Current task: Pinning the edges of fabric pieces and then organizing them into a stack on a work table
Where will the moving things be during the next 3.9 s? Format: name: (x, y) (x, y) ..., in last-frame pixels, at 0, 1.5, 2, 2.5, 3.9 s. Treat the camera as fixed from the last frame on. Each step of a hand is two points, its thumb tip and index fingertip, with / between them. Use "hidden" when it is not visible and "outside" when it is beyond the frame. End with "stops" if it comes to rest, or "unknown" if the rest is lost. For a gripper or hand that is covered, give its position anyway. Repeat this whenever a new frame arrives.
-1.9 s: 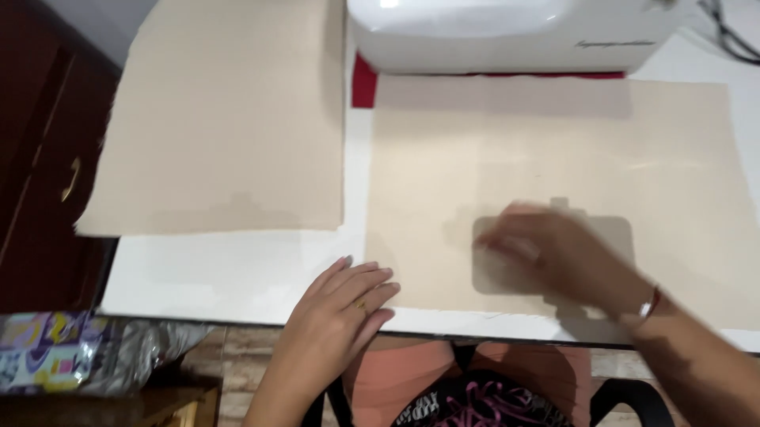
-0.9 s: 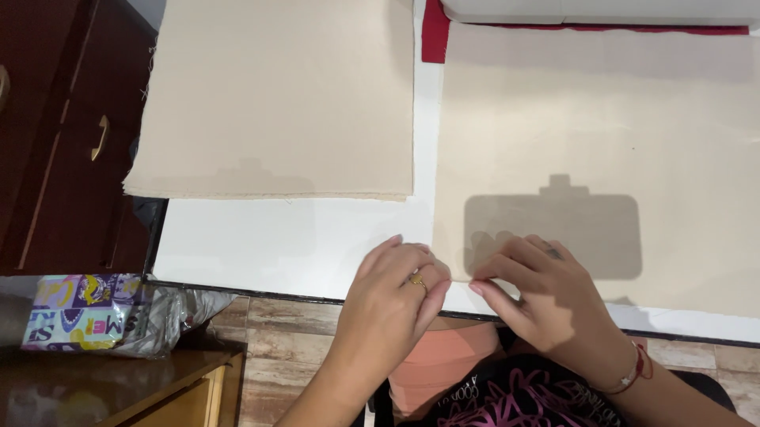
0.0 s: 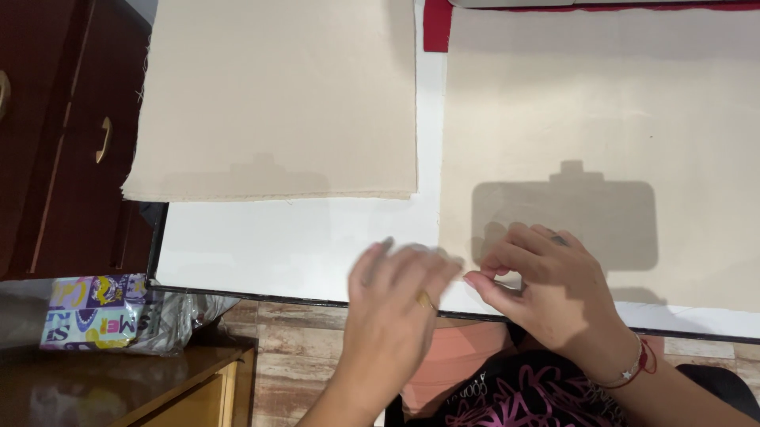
beige fabric piece: (623, 154) (629, 158) (649, 154) (660, 160) (669, 168)
left hand: (436, 291)/(453, 265) (521, 352)/(508, 286) (551, 365)/(539, 286) (572, 375)/(561, 289) (629, 368)/(621, 293)
right hand: (472, 273)/(498, 277) (530, 287)/(549, 286) (555, 288)/(573, 293) (573, 293)/(590, 294) (644, 311)/(656, 308)

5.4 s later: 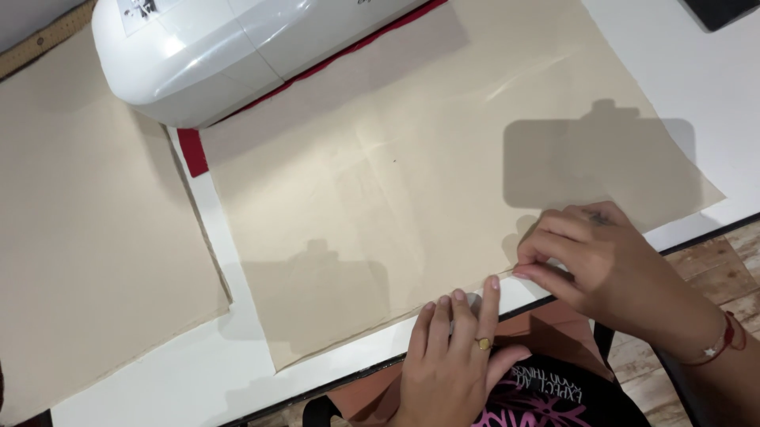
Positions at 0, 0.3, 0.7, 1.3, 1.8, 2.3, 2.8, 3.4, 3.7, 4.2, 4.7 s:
beige fabric piece: (433, 172) (433, 174) (429, 174) (424, 177) (420, 178) (415, 182) (416, 185) (410, 183) stops
left hand: (533, 348)/(491, 283) (543, 344)/(498, 281) (560, 337)/(524, 273) (584, 328)/(549, 262) (608, 322)/(569, 256) (637, 326)/(590, 253) (671, 322)/(614, 250) (676, 314)/(630, 234) (689, 308)/(657, 224) (702, 302)/(664, 219) (709, 298)/(679, 213)
right hand: (520, 272)/(533, 269) (538, 274)/(553, 264) (550, 266)/(572, 256) (575, 259)/(594, 247) (600, 246)/(610, 238) (631, 242)/(638, 234) (654, 241)/(661, 229) (667, 234)/(675, 223) (666, 228)/(685, 218) (672, 216)/(683, 213) (703, 228)/(692, 205)

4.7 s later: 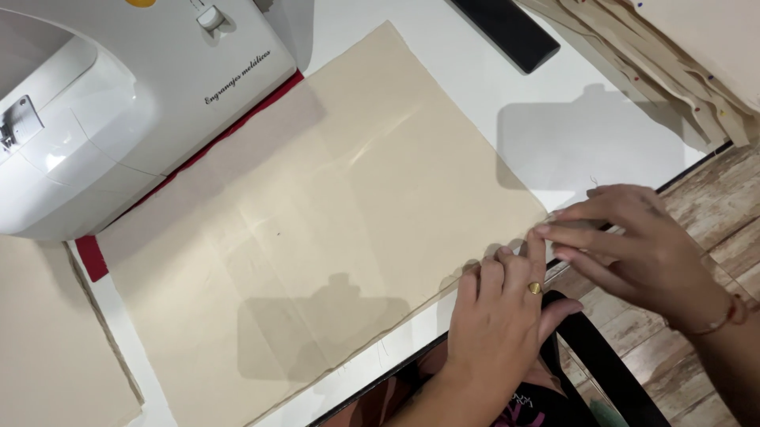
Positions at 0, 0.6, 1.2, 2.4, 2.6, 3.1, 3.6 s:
beige fabric piece: (317, 235) (318, 227) (318, 227) (310, 227) (313, 225) (316, 221) (331, 215)
left hand: (579, 303)/(533, 232) (531, 402)/(510, 333) outside outside outside outside outside/(260, 409)
right hand: (564, 238)/(549, 220) (559, 235)/(552, 218) outside (230, 425)/(246, 420) (232, 421)/(247, 415) (248, 420)/(257, 413) (271, 399)/(286, 397)

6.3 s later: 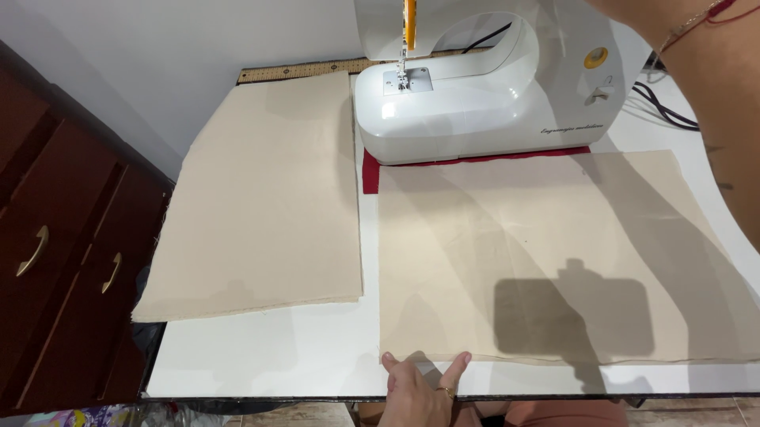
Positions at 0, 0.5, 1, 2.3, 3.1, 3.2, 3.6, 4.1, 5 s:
beige fabric piece: (552, 251) (552, 252) (550, 250) (540, 253) (524, 255) (523, 256) (520, 257) (527, 258) (533, 259)
left hand: (425, 391)/(465, 356) (425, 393)/(467, 359) (429, 394)/(466, 357) (432, 412)/(476, 363) outside/(419, 357) outside/(418, 357) outside/(425, 359) (474, 426)/(442, 367) (423, 405)/(399, 365)

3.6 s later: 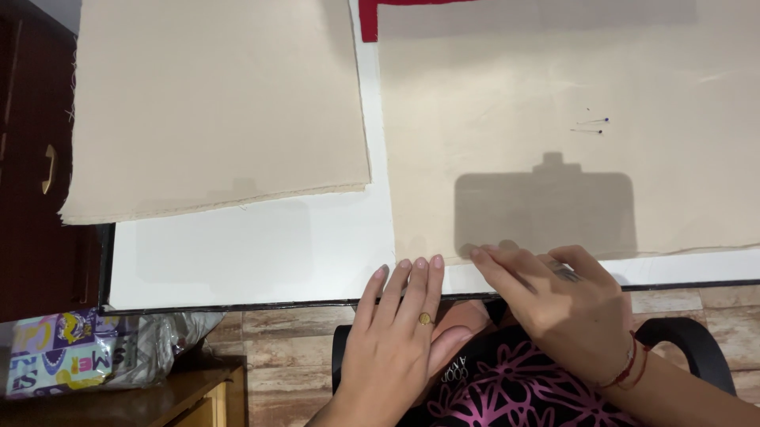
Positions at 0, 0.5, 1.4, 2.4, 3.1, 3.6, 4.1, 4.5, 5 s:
beige fabric piece: (582, 126) (588, 128) (592, 131) (598, 136) (600, 142) (597, 146) (596, 146) (595, 149) (589, 151)
left hand: (475, 329)/(439, 259) (493, 327)/(459, 266) (434, 307)/(407, 266) (546, 326)/(532, 266) (567, 330)/(557, 267) (580, 335)/(575, 270) (599, 329)/(588, 267) (625, 332)/(602, 266) (632, 332)/(624, 264)
right hand: (500, 257)/(473, 244) (492, 249)/(480, 251) (503, 287)/(485, 260) (554, 269)/(563, 266) (574, 272)/(584, 267) (582, 270)/(602, 271) (602, 267)/(618, 267) (628, 268)/(631, 271) (641, 273)/(651, 266)

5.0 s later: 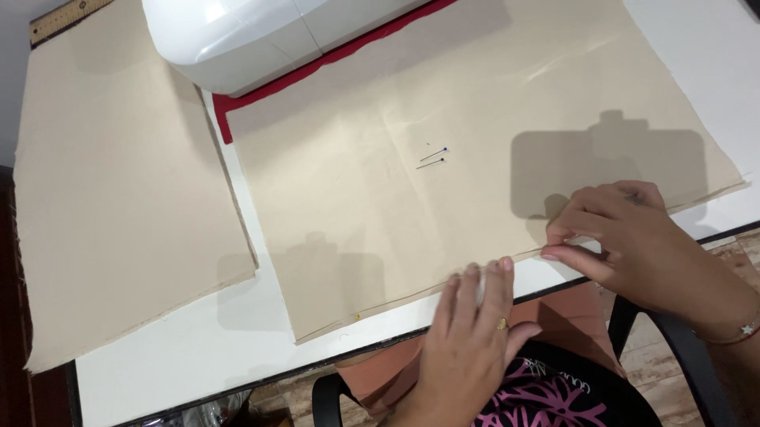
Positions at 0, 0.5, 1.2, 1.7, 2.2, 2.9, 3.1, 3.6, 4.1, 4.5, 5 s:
beige fabric piece: (458, 157) (458, 158) (457, 155) (442, 155) (437, 157) (436, 154) (437, 154) (437, 156) stops
blue-headed pin: (435, 154) (435, 154) (435, 154) (422, 159) (524, 232) (513, 256) (511, 259) (510, 262) (509, 266) (514, 267) (519, 269)
left hand: (545, 324)/(507, 262) (565, 321)/(533, 255) (591, 322)/(548, 245) (575, 318)/(534, 248) (563, 308)/(534, 251) (536, 322)/(502, 271) (534, 322)/(501, 273) (533, 323)/(501, 278) (531, 326)/(503, 287) (527, 325)/(502, 287) (524, 320)/(503, 288)
right hand: (547, 258)/(557, 248) (558, 255)/(574, 244) (536, 208)/(541, 206) (432, 153)/(441, 155) (556, 238)/(540, 230) (543, 258)/(528, 248) (550, 258)/(527, 249) (558, 255)/(527, 252) (557, 253)/(524, 254) (559, 257)/(522, 252) (567, 255)/(528, 253)

